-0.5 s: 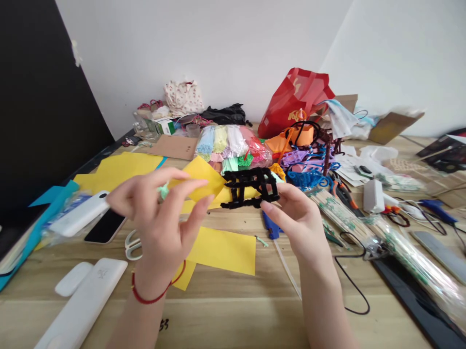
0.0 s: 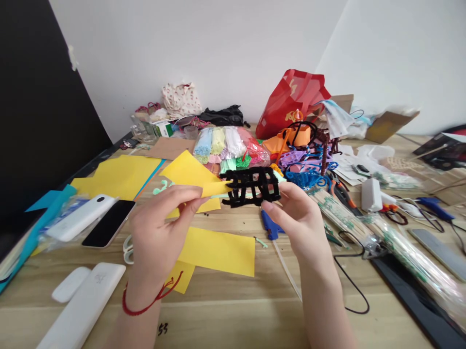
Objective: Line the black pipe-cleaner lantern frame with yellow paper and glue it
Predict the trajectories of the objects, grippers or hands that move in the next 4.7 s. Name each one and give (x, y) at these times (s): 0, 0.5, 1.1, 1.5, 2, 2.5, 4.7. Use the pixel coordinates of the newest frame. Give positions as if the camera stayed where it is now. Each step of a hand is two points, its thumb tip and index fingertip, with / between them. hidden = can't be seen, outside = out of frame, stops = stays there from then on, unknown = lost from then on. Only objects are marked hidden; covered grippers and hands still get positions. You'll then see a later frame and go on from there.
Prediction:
black pipe-cleaner lantern frame: (251, 186) (255, 182) (252, 189) (289, 232) (307, 264) (265, 255) (298, 238)
curled yellow paper strip: (191, 178) (189, 167) (211, 172) (218, 177) (226, 192) (219, 216) (212, 198)
left hand: (199, 198)/(204, 202) (203, 192)/(187, 190) (221, 201)/(218, 197) (219, 202)/(221, 203) (219, 209)/(225, 211) (225, 236)/(215, 231) (210, 206)/(199, 211)
right hand: (262, 203)/(270, 191) (267, 197)/(270, 184) (266, 194)/(267, 194) (279, 210)/(280, 185) (296, 237)/(252, 197) (260, 251)/(225, 216) (276, 196)/(251, 187)

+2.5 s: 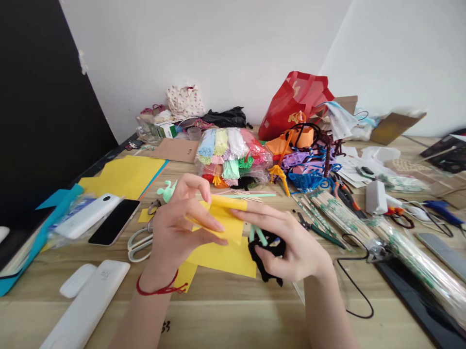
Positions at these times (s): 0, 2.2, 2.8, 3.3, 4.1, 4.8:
black pipe-cleaner lantern frame: (267, 255) (301, 238) (270, 247) (256, 235) (255, 202) (257, 197)
curled yellow paper strip: (222, 215) (216, 198) (215, 200) (225, 201) (204, 187) (218, 197)
left hand: (229, 234)/(219, 230) (214, 206)/(203, 210) (211, 203)/(208, 200) (233, 207)/(204, 213) (205, 188)/(200, 193) (221, 203)/(210, 211)
right hand: (262, 251)/(228, 215) (279, 197)/(254, 188) (267, 226)/(251, 218) (240, 219)/(238, 217) (275, 191)/(273, 188) (277, 196)/(281, 193)

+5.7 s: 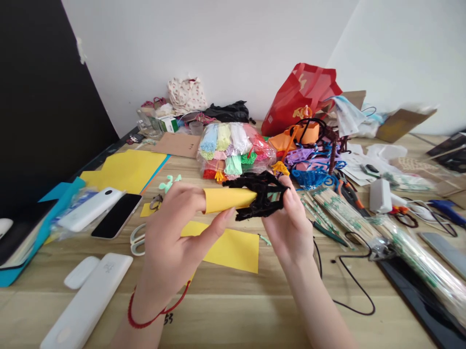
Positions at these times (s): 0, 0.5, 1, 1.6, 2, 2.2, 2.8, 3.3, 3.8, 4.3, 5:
black pipe-cleaner lantern frame: (258, 195) (254, 197) (255, 196) (248, 197) (247, 198) (245, 199) (241, 200) (243, 200) (250, 202) (253, 201) (258, 203)
curled yellow paper strip: (229, 199) (231, 202) (222, 196) (227, 195) (239, 196) (240, 198) (241, 199) (243, 200) (250, 202) (254, 201) (261, 206)
left hand: (225, 211)/(230, 209) (230, 214)/(231, 220) (220, 205)/(216, 207) (227, 202)/(226, 205) (224, 199)/(220, 216) (225, 197)/(218, 217) (222, 200)/(226, 206) (224, 199)/(224, 206) (225, 195)/(225, 210) (250, 218)/(252, 204) (251, 224)/(245, 242)
right hand: (285, 190)/(284, 185) (277, 185)/(273, 181) (275, 194)/(275, 178) (269, 195)/(269, 179) (268, 193)/(266, 183) (264, 196)/(263, 182) (266, 199)/(264, 181) (280, 191)/(269, 172) (275, 196)/(273, 182) (277, 193)/(275, 182) (285, 196)/(282, 183)

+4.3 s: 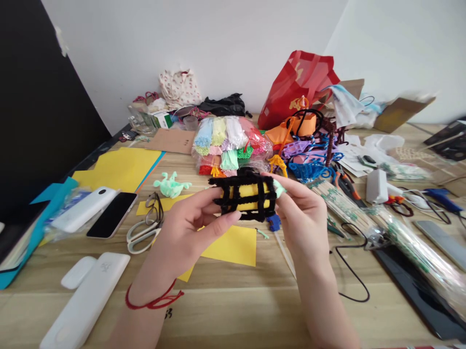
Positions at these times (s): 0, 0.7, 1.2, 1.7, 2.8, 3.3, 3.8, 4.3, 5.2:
black pipe-cleaner lantern frame: (245, 196) (250, 198) (244, 191) (247, 187) (236, 187) (233, 186) (231, 187) (227, 188) (218, 189)
curled yellow paper strip: (247, 196) (253, 201) (247, 196) (248, 191) (237, 186) (233, 186) (231, 187) (227, 188) (219, 186)
left hand: (243, 214)/(245, 199) (243, 220)/(237, 239) (234, 214)/(236, 219) (234, 208)/(218, 191) (229, 198)/(224, 198) (233, 198)/(229, 190) (228, 206)/(226, 192) (229, 203)/(224, 195) (223, 201)/(215, 193)
right hand: (270, 187)/(268, 176) (278, 190)/(275, 176) (271, 205)/(277, 202) (266, 202)/(273, 200) (256, 195)/(264, 194) (254, 196)/(265, 191) (254, 197)/(259, 197) (249, 203)/(257, 202) (242, 215)/(249, 212)

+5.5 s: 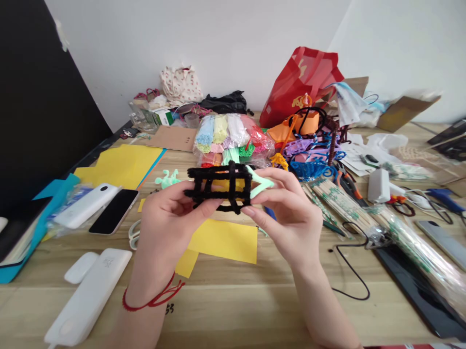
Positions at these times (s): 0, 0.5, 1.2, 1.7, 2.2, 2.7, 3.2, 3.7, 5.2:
black pipe-cleaner lantern frame: (221, 186) (226, 186) (232, 187) (235, 196) (229, 179) (227, 175) (202, 164) (214, 172) (191, 156)
curled yellow paper strip: (222, 184) (227, 187) (234, 185) (237, 195) (229, 179) (227, 177) (204, 165) (217, 171) (193, 156)
blue hot glue gun: (269, 213) (269, 213) (269, 213) (269, 213) (269, 213) (290, 204) hidden hidden (287, 215)
left hand: (225, 198)/(218, 192) (230, 201)/(224, 193) (220, 195)/(220, 211) (235, 220)/(227, 257) (235, 181)/(221, 203) (231, 178)/(220, 198) (204, 170)/(196, 195) (215, 189)/(233, 196) (194, 166)/(189, 187)
right hand: (244, 210)/(249, 206) (246, 206)/(248, 202) (250, 206)/(255, 210) (256, 216)/(259, 216) (296, 204)/(287, 193) (282, 213)/(277, 195) (328, 165)/(304, 161) (299, 238)/(296, 194) (277, 204)/(275, 214)

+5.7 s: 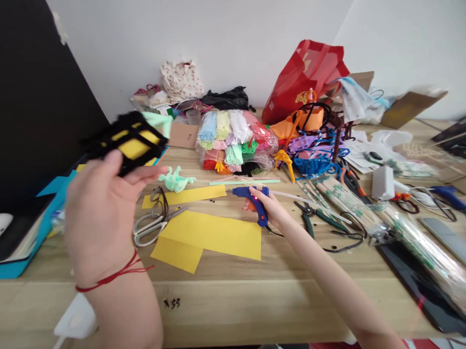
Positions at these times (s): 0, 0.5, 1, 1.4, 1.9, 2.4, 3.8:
black pipe-cleaner lantern frame: (130, 142) (146, 177) (177, 227) (186, 228) (187, 225) (196, 182) (196, 185)
curled yellow paper strip: (133, 145) (149, 179) (178, 229) (187, 228) (188, 226) (196, 182) (197, 185)
blue hot glue gun: (255, 201) (260, 209) (275, 237) (279, 236) (276, 233) (240, 195) (273, 202)
left hand: (127, 153)/(117, 185) (145, 182)/(146, 188) (178, 232)/(176, 237) (188, 234)/(190, 233) (191, 231)/(191, 236) (202, 184)/(203, 180) (199, 185)/(201, 182)
right hand: (248, 187)/(246, 198) (253, 197)/(253, 207) (270, 221)/(267, 235) (279, 225)/(275, 235) (274, 224)/(272, 233) (231, 189)/(229, 189) (276, 193)/(268, 201)

